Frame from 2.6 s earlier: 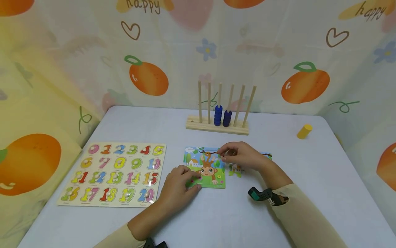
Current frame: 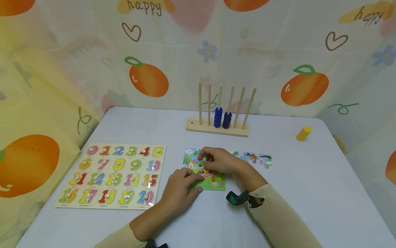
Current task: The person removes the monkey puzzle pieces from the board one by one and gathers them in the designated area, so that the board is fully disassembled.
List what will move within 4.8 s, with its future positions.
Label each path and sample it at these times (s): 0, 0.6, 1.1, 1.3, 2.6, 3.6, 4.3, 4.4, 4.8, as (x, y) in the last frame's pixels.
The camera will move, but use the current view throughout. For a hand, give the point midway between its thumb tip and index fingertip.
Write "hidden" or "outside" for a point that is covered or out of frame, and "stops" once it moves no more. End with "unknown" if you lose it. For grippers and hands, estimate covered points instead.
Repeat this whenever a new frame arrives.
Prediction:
jigsaw piece with monkey's body and face: (204, 169) (204, 169) (206, 168) (209, 168) (245, 176) (251, 176) stops
right hand: (198, 163) (198, 161) (201, 157) (204, 157) (239, 167) (245, 169) (246, 168) (246, 168) (243, 167)

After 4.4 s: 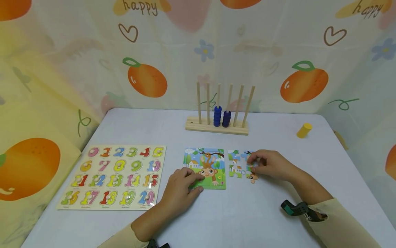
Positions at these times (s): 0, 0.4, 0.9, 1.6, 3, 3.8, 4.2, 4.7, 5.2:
left hand: (200, 182) (200, 184) (206, 183) (209, 183) stops
right hand: (246, 166) (243, 166) (229, 161) (211, 164) (209, 169) (211, 169) (210, 166) (207, 165) (210, 161)

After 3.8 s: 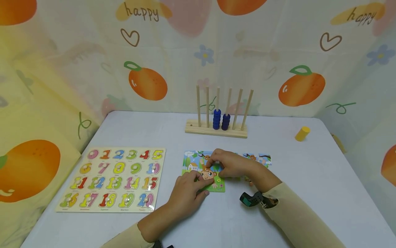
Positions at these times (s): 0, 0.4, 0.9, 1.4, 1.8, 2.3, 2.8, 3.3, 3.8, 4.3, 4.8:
jigsaw piece with monkey's eye and trees: (216, 169) (216, 170) (215, 170) (216, 171) (227, 171) (250, 176) (268, 179) (268, 177) stops
left hand: (208, 185) (208, 185) (208, 185) (208, 185) (208, 185) (208, 185) (208, 185) (208, 184) (206, 186) (198, 185) (186, 178)
right hand: (211, 171) (209, 169) (207, 167) (209, 163) (220, 164) (243, 168) (262, 173) (262, 171) (262, 169) (251, 167) (233, 167)

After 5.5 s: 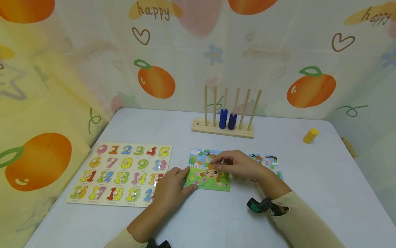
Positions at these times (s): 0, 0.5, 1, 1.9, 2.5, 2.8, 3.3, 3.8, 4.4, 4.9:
green corner jigsaw piece with flowers: (193, 180) (193, 180) (193, 180) (194, 179) (194, 178) (194, 179) (194, 178) (196, 175) (205, 168) (218, 171)
right hand: (211, 165) (196, 165) (193, 174) (196, 174) (196, 173) (197, 173) (193, 170) (195, 167) (205, 160) (218, 163)

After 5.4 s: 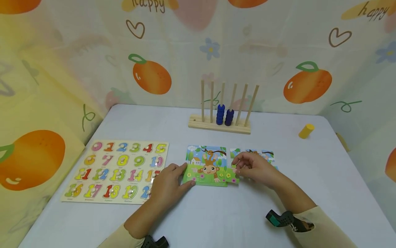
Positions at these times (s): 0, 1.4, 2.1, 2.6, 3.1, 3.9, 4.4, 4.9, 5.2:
green corner jigsaw piece with flowers: (231, 176) (236, 186) stops
left hand: (187, 173) (187, 173) (193, 174) (198, 172) stops
right hand: (231, 168) (234, 179) (232, 175) (219, 166) (202, 164) (203, 174) (206, 173) stops

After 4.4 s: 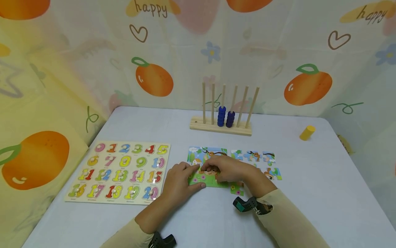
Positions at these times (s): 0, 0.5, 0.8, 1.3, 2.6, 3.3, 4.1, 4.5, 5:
green edge jigsaw piece with monkey's forehead: (208, 180) (208, 178) (208, 177) (210, 177) (212, 173) (235, 172) (258, 188) (258, 191) (258, 192)
right hand: (207, 174) (207, 173) (206, 173) (202, 169) (208, 166) (230, 165) (254, 180) (254, 186) (254, 187)

